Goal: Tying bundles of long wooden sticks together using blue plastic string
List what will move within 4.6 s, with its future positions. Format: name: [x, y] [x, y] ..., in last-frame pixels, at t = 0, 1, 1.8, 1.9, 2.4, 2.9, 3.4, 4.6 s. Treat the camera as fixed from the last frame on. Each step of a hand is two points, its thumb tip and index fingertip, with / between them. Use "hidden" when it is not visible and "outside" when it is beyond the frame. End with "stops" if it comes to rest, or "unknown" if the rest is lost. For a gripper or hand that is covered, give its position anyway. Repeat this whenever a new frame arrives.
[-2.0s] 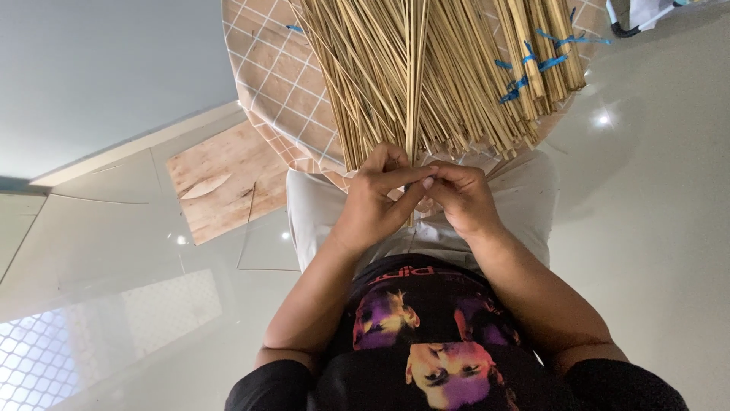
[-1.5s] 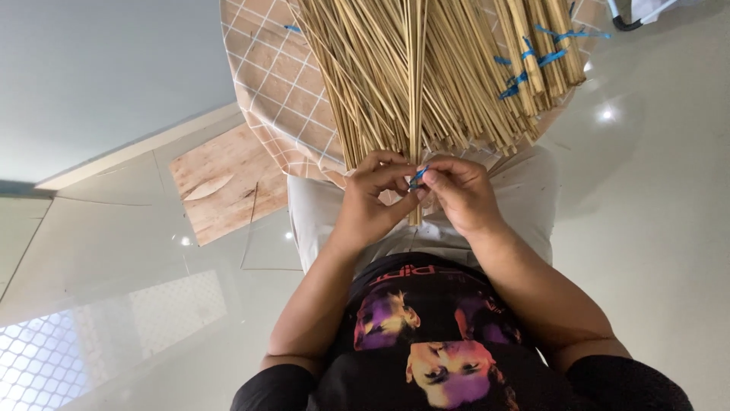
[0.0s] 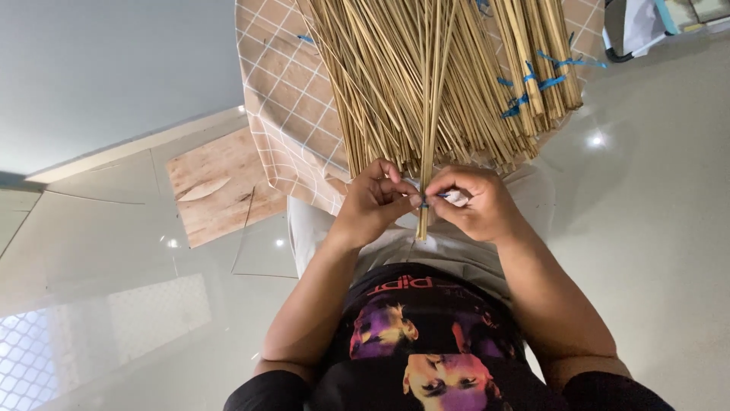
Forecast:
bundle of long wooden sticks: [431, 103] [423, 98] [442, 95] [442, 98] [132, 47] outside [306, 67] outside
blue plastic string: [425, 204] [419, 186] [441, 197] [442, 205] [319, 176] [382, 216] [434, 250] [584, 113]
left hand: [418, 199]/[398, 182] [401, 177]/[409, 180] [420, 190]/[421, 192] [414, 186]/[416, 189] [293, 85]/[318, 137] [292, 87]/[302, 119] [406, 222]/[418, 191] [345, 125]/[344, 126]
right hand: [427, 201]/[426, 194] [451, 191]/[440, 196] [434, 216]/[424, 206] [434, 226]/[426, 210] [404, 255]/[399, 222] [413, 263]/[407, 239] [447, 248]/[437, 255] [513, 177]/[524, 159]

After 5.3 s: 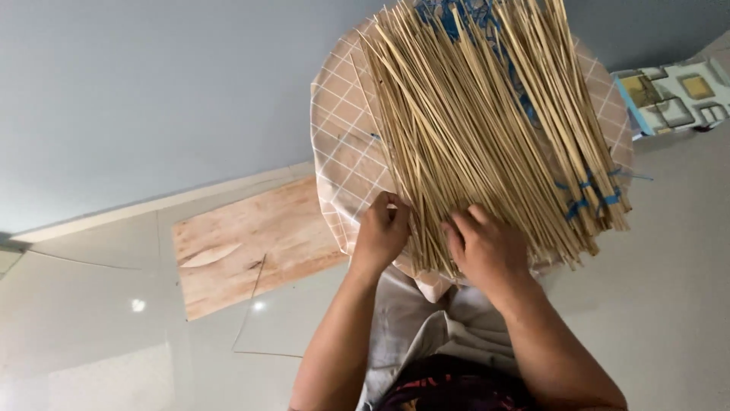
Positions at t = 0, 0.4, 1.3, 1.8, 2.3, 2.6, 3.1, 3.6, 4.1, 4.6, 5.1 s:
small bunch of loose wooden sticks: hidden [381, 149] [352, 115] [544, 196] [553, 188] [436, 96] [449, 145] [295, 93] [368, 136] [312, 81] [294, 160]
single long wooden stick: hidden hidden [586, 142] outside outside outside [482, 144] hidden hidden hidden hidden
left hand: [401, 209]/[405, 209] [397, 210]/[399, 215] [365, 204]/[370, 204] [449, 305]/[450, 309] [458, 300]/[456, 311] [426, 258]/[431, 272] [476, 261]/[474, 273] [358, 154]/[362, 185] [382, 163]/[366, 180] [333, 154]/[335, 159] [421, 241]/[426, 239]
right hand: [445, 228]/[454, 217] [457, 215]/[460, 217] [557, 255]/[554, 230] [638, 190]/[611, 151] [648, 154]/[619, 139] [634, 206]/[595, 172] [461, 285]/[454, 300] [455, 303]/[447, 269] [451, 302]/[443, 274] [454, 299]/[448, 275] [435, 304]/[411, 290]

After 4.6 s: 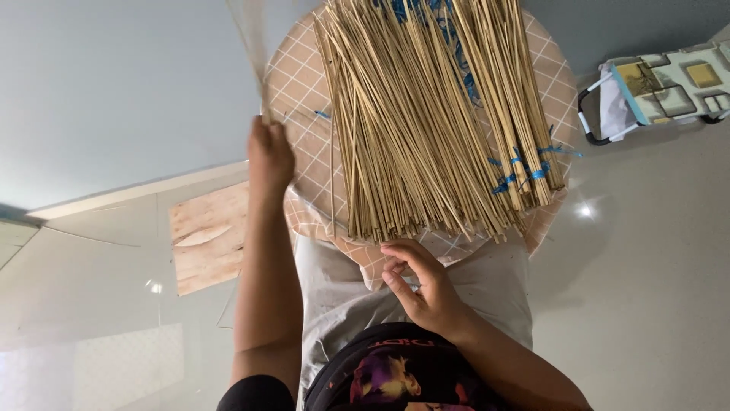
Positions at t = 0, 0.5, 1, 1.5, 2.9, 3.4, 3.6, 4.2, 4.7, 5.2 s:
small bunch of loose wooden sticks: [255, 57] [218, 129] [289, 116] [175, 151] [602, 46] [613, 12] [640, 75] [716, 103] [549, 46] [604, 34]
single long wooden stick: hidden hidden hidden hidden hidden hidden hidden [417, 256] [411, 261] [461, 198]
left hand: [280, 132]/[285, 138] [346, 213]/[354, 213] [365, 207]/[380, 227] [343, 196]/[353, 224] [336, 187]/[327, 182] [274, 200]/[276, 198] [325, 215]/[336, 205] [355, 201]/[345, 197] [337, 202]/[336, 203] [327, 203]/[326, 202]
right hand: [384, 273]/[380, 250] [366, 277]/[345, 264] [385, 264]/[400, 212] [428, 269]/[452, 218] [528, 113]/[519, 148] [518, 133]/[504, 164] [464, 179]/[461, 171] [624, 109]/[574, 132] [498, 135]/[485, 151] [533, 127]/[531, 124]

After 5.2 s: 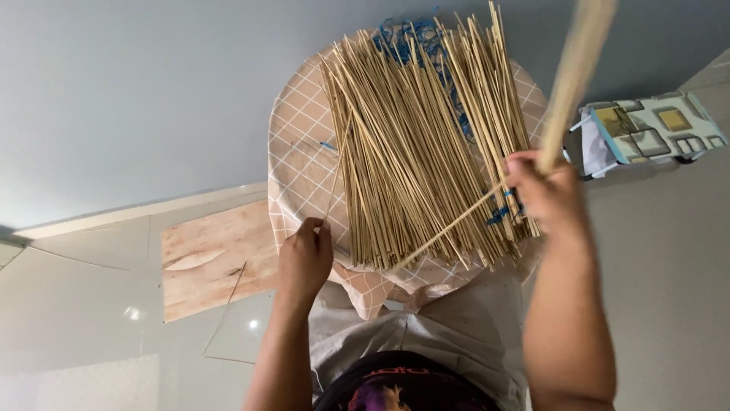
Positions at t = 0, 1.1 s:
small bunch of loose wooden sticks: [570, 86] [694, 105]
single thin wooden stick: [335, 177] [438, 152]
left hand: [323, 229]/[322, 228] [337, 261]/[334, 257]
right hand: [514, 162]/[513, 160] [559, 192]/[560, 184]

